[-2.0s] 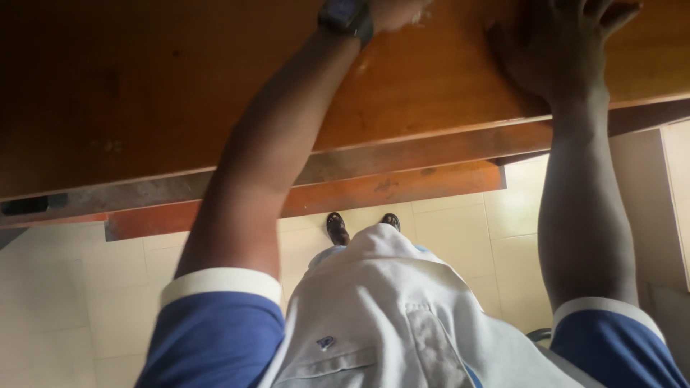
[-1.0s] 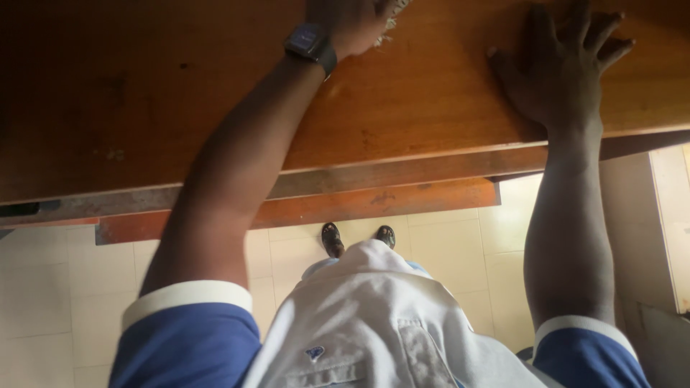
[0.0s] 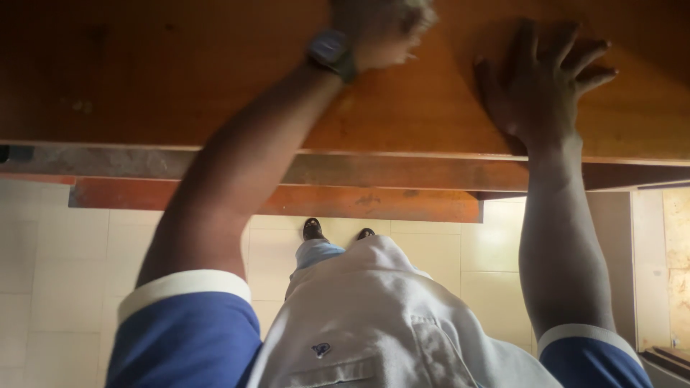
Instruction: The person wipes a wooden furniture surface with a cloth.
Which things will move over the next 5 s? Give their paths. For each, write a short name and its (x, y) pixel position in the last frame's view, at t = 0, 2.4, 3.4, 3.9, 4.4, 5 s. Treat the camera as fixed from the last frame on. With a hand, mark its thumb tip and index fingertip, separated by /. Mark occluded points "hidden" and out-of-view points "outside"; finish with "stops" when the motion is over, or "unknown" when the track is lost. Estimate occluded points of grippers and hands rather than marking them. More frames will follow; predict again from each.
yellow and green patterned cloth: (410, 19) (301, 81) (384, 78) (332, 81) (282, 4) (493, 64)
left hand: (425, 38)/(419, 29) (333, 113)/(327, 59) (401, 110)/(396, 45) (293, 88)/(280, 29) (291, 74)/(245, 16) (299, 87)/(274, 42)

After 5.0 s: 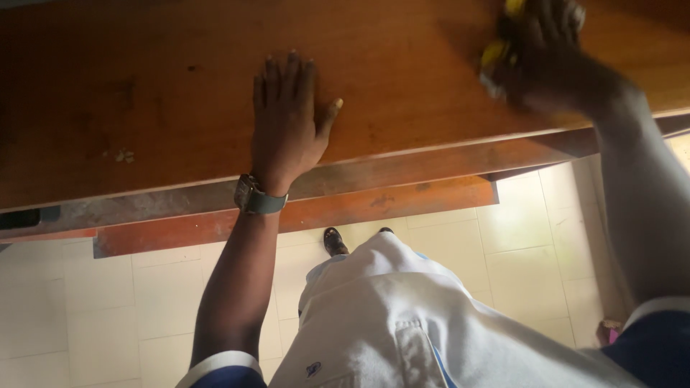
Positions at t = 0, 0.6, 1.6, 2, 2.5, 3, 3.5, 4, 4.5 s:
yellow and green patterned cloth: (523, 45) (346, 30) (417, 80) (472, 93) (371, 61) (284, 33) (455, 73) (370, 77) (295, 81)
left hand: (336, 103)/(306, 63) (329, 97)/(292, 54) (326, 96)/(292, 57) (328, 99)/(296, 58) (337, 98)/(292, 51) (306, 84)/(248, 54) (291, 83)/(242, 50) (297, 86)/(255, 53) (269, 90)/(224, 60)
right hand: (488, 78)/(498, 22) (334, 65)/(335, 22) (375, 125)/(378, 72) (436, 133)/(437, 84) unknown

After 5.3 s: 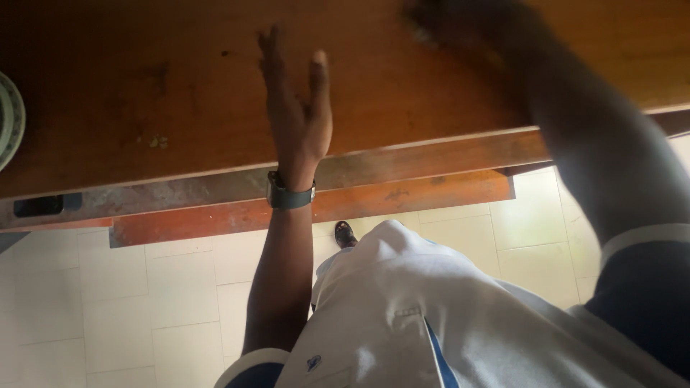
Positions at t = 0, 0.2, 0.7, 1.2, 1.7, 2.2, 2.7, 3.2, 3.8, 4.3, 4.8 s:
yellow and green patterned cloth: (366, 32) (387, 20) (391, 25) (489, 17) (370, 75) (274, 15) outside (344, 88) (402, 8) (462, 5) (463, 1)
left hand: (315, 62)/(271, 30) (380, 61)/(333, 4) (396, 37)/(393, 5) (496, 70)/(516, 11) (376, 105)/(392, 54) (278, 24)/outside (503, 19)/outside (357, 107)/(359, 60) (395, 40)/outside (465, 41)/(472, 1) unknown

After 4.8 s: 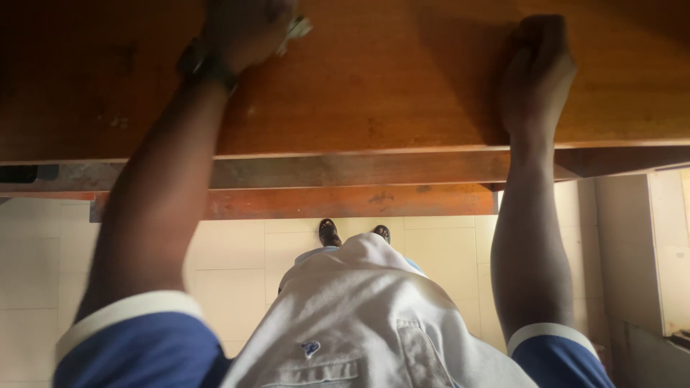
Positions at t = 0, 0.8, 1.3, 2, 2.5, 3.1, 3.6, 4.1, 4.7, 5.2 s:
yellow and green patterned cloth: (455, 30) (457, 25) (487, 30) (447, 68) (474, 22) (424, 80) (451, 17) (413, 119) (438, 17) (406, 102)
right hand: (531, 44)/(523, 40) (534, 48)/(523, 37) (552, 39)/(542, 38) (542, 48)/(530, 38) (546, 46)/(536, 34) (539, 42)/(529, 36) (540, 43)/(532, 37) (530, 48)/(523, 39) (538, 45)/(533, 39) (530, 61)/(524, 47)

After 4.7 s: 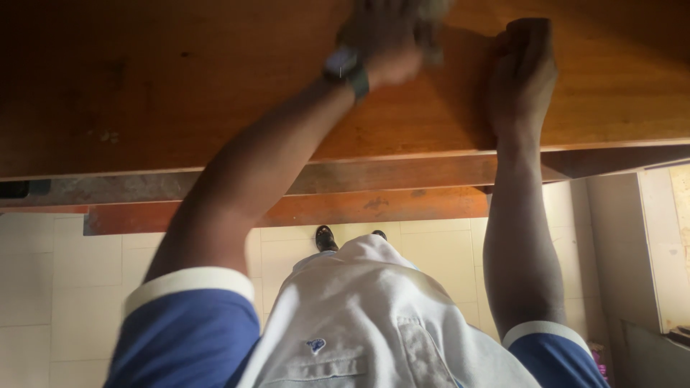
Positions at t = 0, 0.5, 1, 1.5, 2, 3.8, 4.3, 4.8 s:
yellow and green patterned cloth: (420, 22) (391, 102) (347, 19) (326, 103) hidden (429, 129) (410, 67) (441, 76)
left hand: (425, 42)/(427, 30) (386, 126)/(416, 88) (352, 19)/(342, 7) (329, 124)/(347, 79) unknown
right hand: (516, 45)/(511, 39) (509, 61)/(502, 47) (510, 57)/(504, 49) (506, 60)/(500, 54) (513, 57)/(508, 51) (434, 95)/(423, 57) (410, 70)/(414, 22) unknown

